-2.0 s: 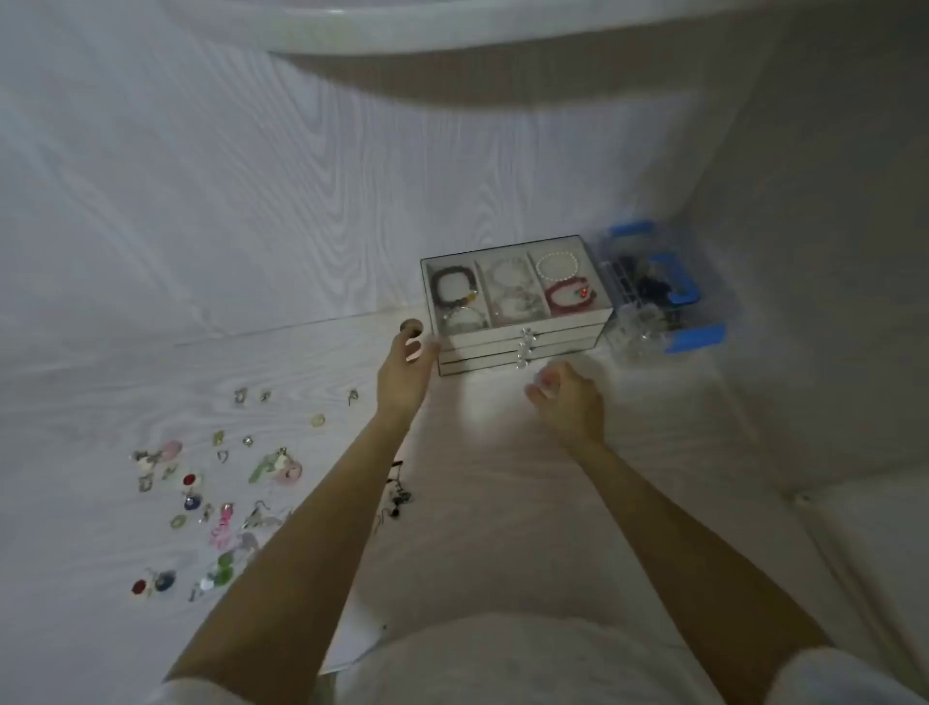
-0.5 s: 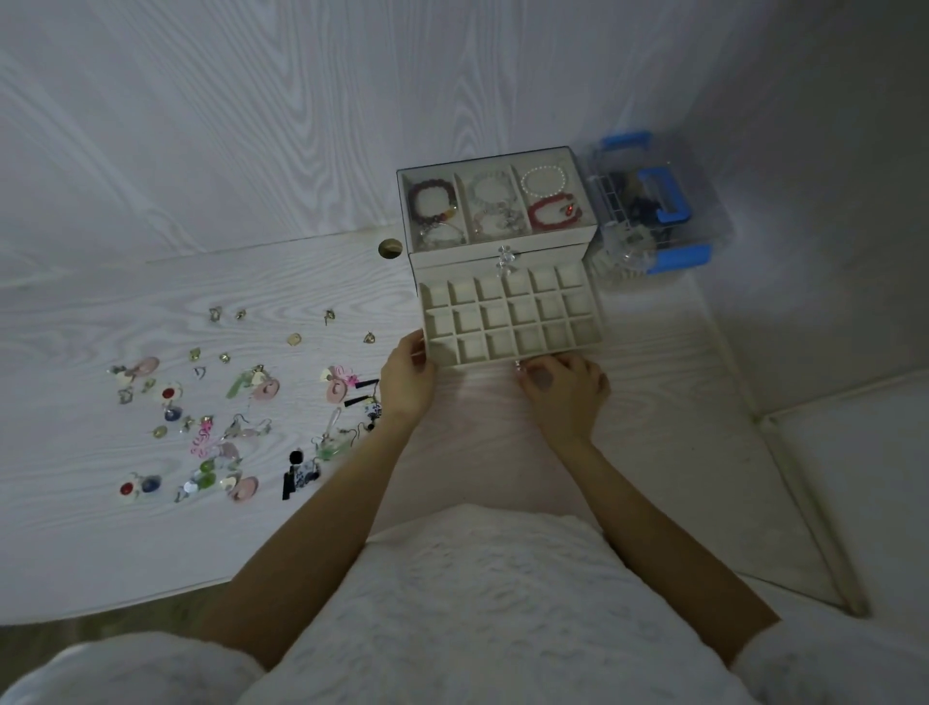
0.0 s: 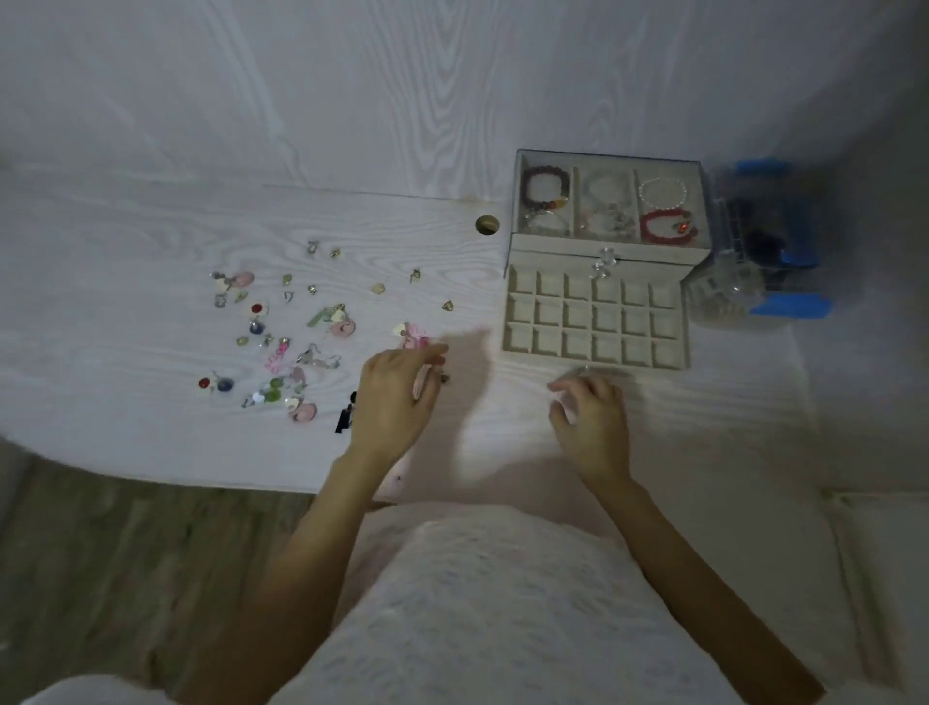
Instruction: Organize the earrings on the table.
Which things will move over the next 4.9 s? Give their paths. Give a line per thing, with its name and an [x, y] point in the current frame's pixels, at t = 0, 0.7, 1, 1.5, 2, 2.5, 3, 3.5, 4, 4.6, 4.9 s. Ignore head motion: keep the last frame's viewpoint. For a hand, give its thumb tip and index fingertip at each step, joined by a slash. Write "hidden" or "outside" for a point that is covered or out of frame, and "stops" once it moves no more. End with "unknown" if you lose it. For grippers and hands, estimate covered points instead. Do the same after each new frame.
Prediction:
pink disc earring with cream bow: [302, 411] [295, 417] [288, 417] [287, 457] [459, 413] [506, 385] [499, 386] stops
pink disc earring with cream bow: [408, 337] [390, 339] [330, 366] [303, 453] [500, 405] [523, 392] stops
black tassel earring: [347, 417] [347, 417] [347, 417] [347, 417] [347, 417] [347, 417] [351, 420] [344, 442] [403, 460] [426, 443] [458, 479]
black tassel earring: [429, 371] [429, 371] [429, 371] [429, 371] [429, 371] [429, 371] [427, 372] [439, 412] [505, 448] [521, 445] [535, 451]
left hand: [434, 364]/[444, 348] [309, 425]/[290, 409] [294, 422]/[280, 424] [290, 461]/[287, 452] [459, 420]/[456, 405] [485, 404]/[491, 367] [360, 425]/[328, 383] [338, 454]/[332, 439] [400, 467]/[405, 448] [415, 451]/[417, 436] [446, 485]/[449, 477]
right hand: [557, 406]/[550, 392] [389, 338]/[385, 322] [333, 367]/[329, 352] [324, 457]/[317, 452] [504, 399]/[513, 371] [524, 410]/[514, 368] [444, 380]/[425, 361] [448, 428]/[447, 411] [509, 456]/[508, 439] [507, 451]/[513, 440] [522, 452]/[527, 443]

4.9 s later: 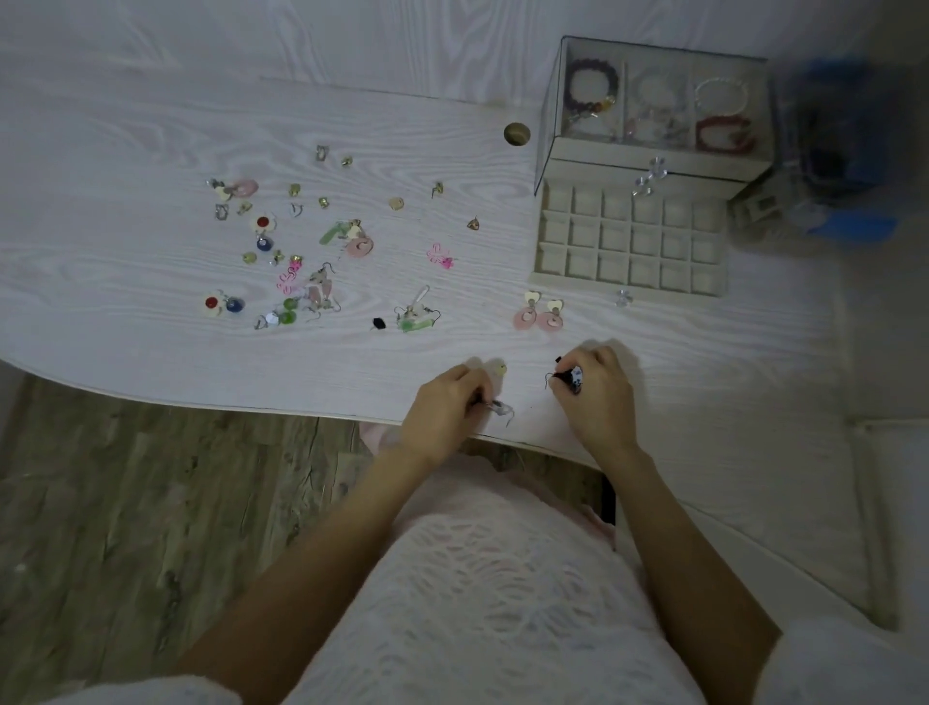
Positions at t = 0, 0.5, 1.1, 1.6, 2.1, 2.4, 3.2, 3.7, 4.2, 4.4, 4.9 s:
black tassel earring: [489, 403] [527, 345] [531, 352] stops
black tassel earring: [569, 378] [575, 369] [548, 360] stops
pale green petal earring: [417, 321] [417, 321] [417, 321] [417, 321] [417, 321] [424, 328] [432, 329] [435, 339] [482, 393] [498, 394] [530, 397]
pale green petal earring: [334, 233] [334, 233] [334, 233] [334, 233] [334, 233] [334, 233] [334, 220] [350, 274] [412, 372] [431, 380] [474, 383]
gold round stud earring: [499, 368] [499, 368] [499, 368] [483, 355] [461, 307] [449, 282] stops
left hand: [477, 408]/[481, 401] [510, 357]/[521, 318] [461, 364]/[471, 333] [377, 350]/[371, 313] [402, 325]/[400, 314] [389, 329]/[383, 322] [344, 236]/[343, 209] [360, 276]/[367, 267] [417, 381]/[424, 360] [440, 388]/[441, 369] [463, 408]/[472, 374]
right hand: [555, 378]/[561, 370] [573, 385]/[583, 343] [550, 377]/[543, 342] [488, 357]/[482, 345] [441, 302]/[434, 288] [446, 330]/[444, 330] [433, 337]/[432, 334] [433, 338]/[438, 335] [480, 393]/[476, 391] [502, 400]/[494, 396] [525, 414]/[530, 378]

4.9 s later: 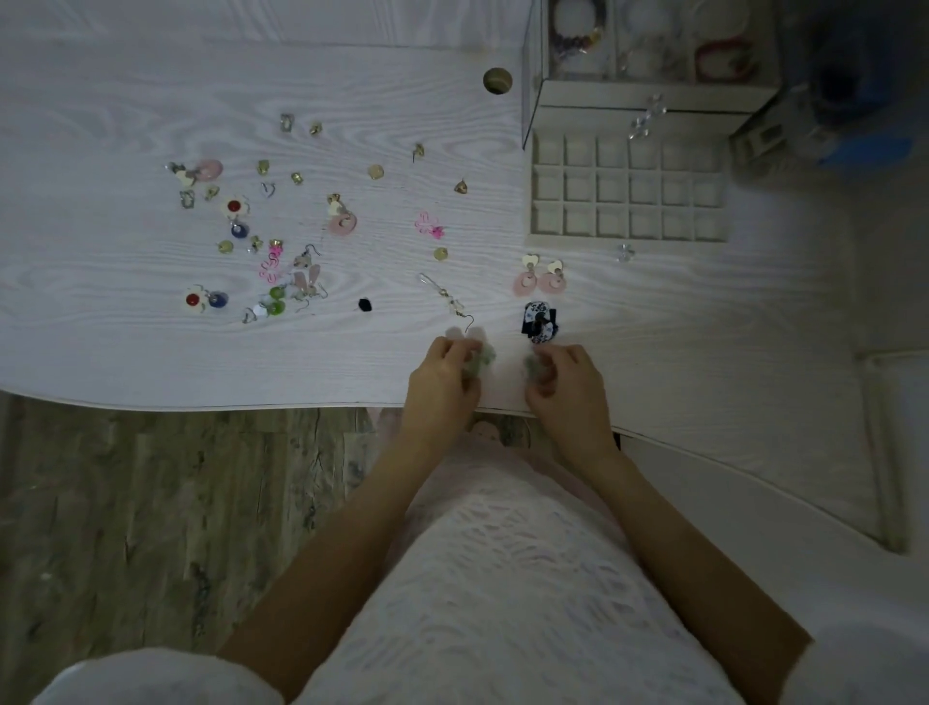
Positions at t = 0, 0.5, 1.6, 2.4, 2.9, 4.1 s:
pale green petal earring: [536, 365] [517, 353] hidden hidden hidden [516, 364]
pale green petal earring: [478, 356] [505, 358] stops
thin silver dangle earring: [449, 298] [449, 298] [399, 283] [412, 282] [454, 298] [467, 308]
left hand: [469, 383]/[475, 347] [465, 360]/[471, 335] [287, 271]/[277, 254] [270, 244]/[273, 239] [397, 258]/[405, 250] [351, 288]/[362, 265]
right hand: [532, 383]/[535, 345] [528, 356]/[520, 329] [405, 285]/[402, 285] [406, 282]/[404, 272] [450, 277]/[456, 273] [455, 271]/[446, 255]

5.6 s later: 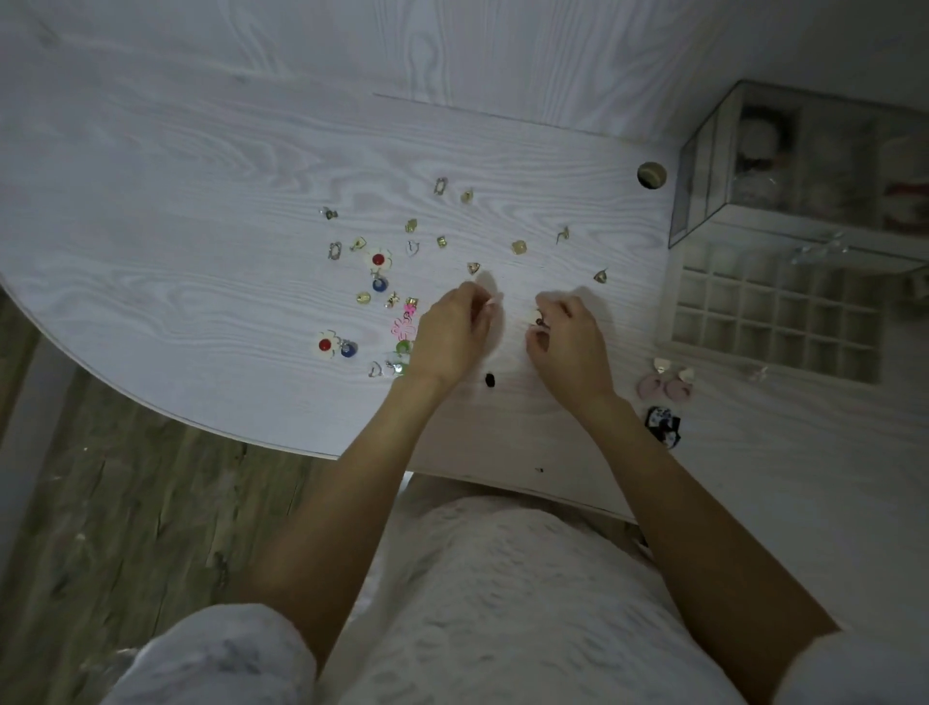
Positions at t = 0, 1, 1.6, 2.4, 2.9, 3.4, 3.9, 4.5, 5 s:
pink oval earring with cream heart: [492, 301] [523, 360] [525, 373] stops
pink oval earring with cream heart: [536, 323] [532, 354] stops
hot pink beaded earring: hidden [562, 309] [570, 315] [599, 321] [583, 312] stops
hot pink beaded earring: [405, 320] [405, 320] [414, 314] [556, 295] [570, 312] stops
small gold drop earring: [562, 234] [562, 234] [562, 234] [562, 234] [562, 234] [562, 234] [562, 234] [562, 234] [534, 258]
left hand: [490, 302]/[484, 303] [511, 353]/[518, 327] [410, 318]/[407, 313] [552, 305]/[558, 290] [553, 314]/[565, 289] [524, 341]/[533, 304] [497, 329]/[509, 303] [548, 252]/[549, 223] [545, 259]/[525, 252]
right hand: [541, 326]/[538, 301] [570, 343]/[560, 317] [574, 320]/[560, 311] [606, 333]/[611, 305] [592, 320]/[590, 290] [573, 348]/[575, 338] [610, 312]/[601, 308] [608, 293]/[606, 287] [614, 291]/[611, 281]

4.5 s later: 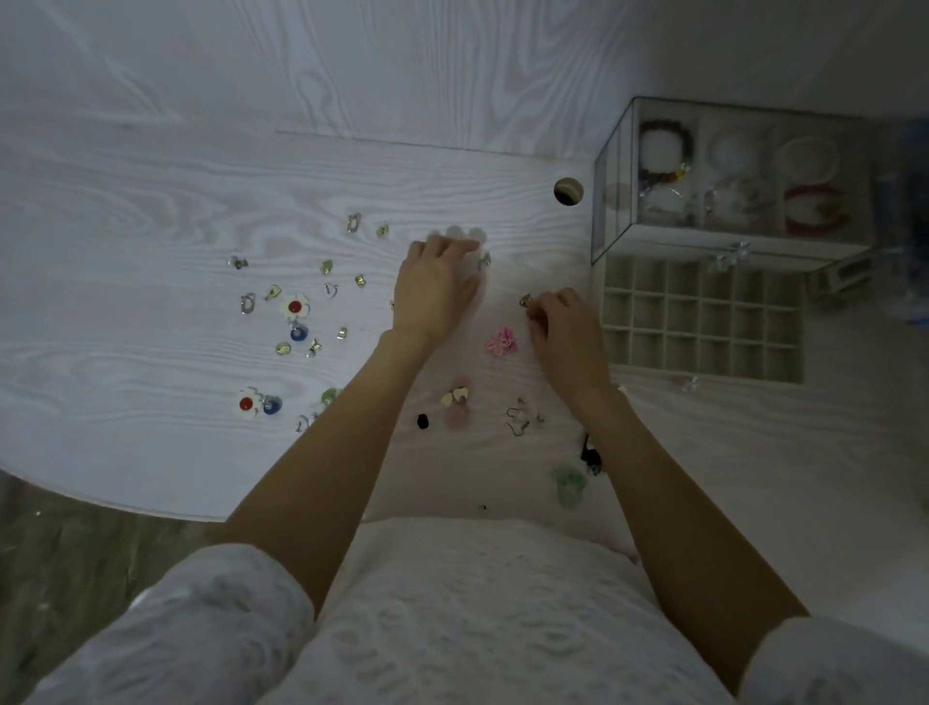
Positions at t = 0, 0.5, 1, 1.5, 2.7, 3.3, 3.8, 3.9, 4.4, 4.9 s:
gold triangular stud earring: [395, 305] [395, 305] [395, 305] [396, 305] [521, 283] stops
small gold drop earring: [483, 262] [457, 287] stops
gold square stud earring: [440, 279] [440, 279] [440, 279] [440, 279] [440, 279] [440, 279] [416, 303] [404, 314] [373, 345] [391, 353]
left hand: [469, 281]/[469, 251] [468, 288]/[448, 281] [393, 314]/[398, 288] [390, 317]/[390, 296] [512, 282]/[511, 259] [410, 284]/[404, 261] [407, 303]/[413, 299] [395, 314]/[401, 311] [336, 348]/[338, 334] [282, 431]/[276, 403]
right hand: [535, 317]/[532, 310] [541, 314]/[536, 304] [531, 297]/[530, 283] [514, 294]/[504, 286] [540, 287]/[531, 263] [535, 316]/[524, 302] [445, 265]/[435, 249] [418, 248]/[405, 232] [407, 291]/[390, 277] [398, 355]/[387, 350]

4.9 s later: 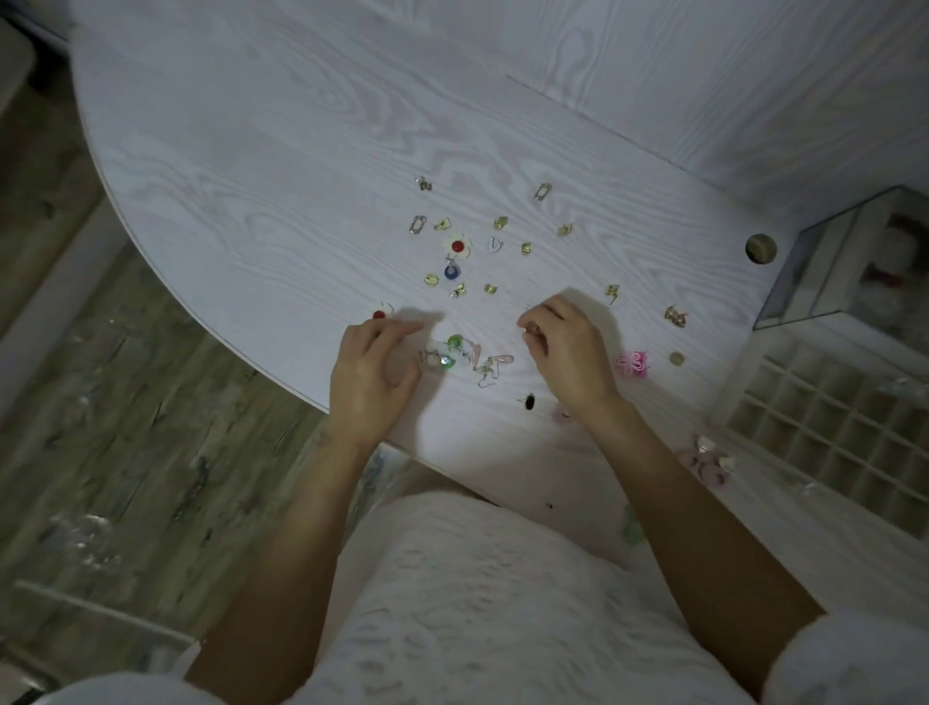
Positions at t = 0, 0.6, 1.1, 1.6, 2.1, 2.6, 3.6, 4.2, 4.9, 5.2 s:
green bead earring with white flower: [443, 360] [449, 376] [446, 377] [465, 431] [504, 450] [546, 454] [548, 457] [548, 457] [548, 457] hidden
green bead earring with white flower: [456, 343] [456, 343] [451, 346] [524, 449] [563, 465] [560, 457] [574, 468] hidden hidden hidden
pale pink teardrop hook earring: [476, 356] [476, 356] [476, 356] [476, 356] [476, 356] [476, 356] [476, 356] [476, 356] [482, 367] [473, 392]
pale pink teardrop hook earring: [499, 362] [499, 362] [499, 362] [499, 362] [499, 362] [499, 362] [499, 362] [499, 362] [508, 368] [521, 375]
left hand: [411, 355]/[412, 327] [439, 382]/[434, 364] [429, 388]/[429, 367] [453, 430]/[454, 416] [483, 461]/[492, 423] [531, 462]/[549, 437] [441, 414]/[452, 390] [447, 404]/[448, 386] [467, 369]/[471, 359] [460, 393]/[465, 391]
right hand: [531, 333]/[523, 324] [546, 329]/[536, 317] [461, 351]/[454, 339] [524, 456]/[525, 449] [575, 482]/[585, 455] [554, 476]/[571, 436] [566, 485]/[583, 450] [517, 407]/[516, 381] [513, 369]/[507, 359] [528, 382]/[519, 365]

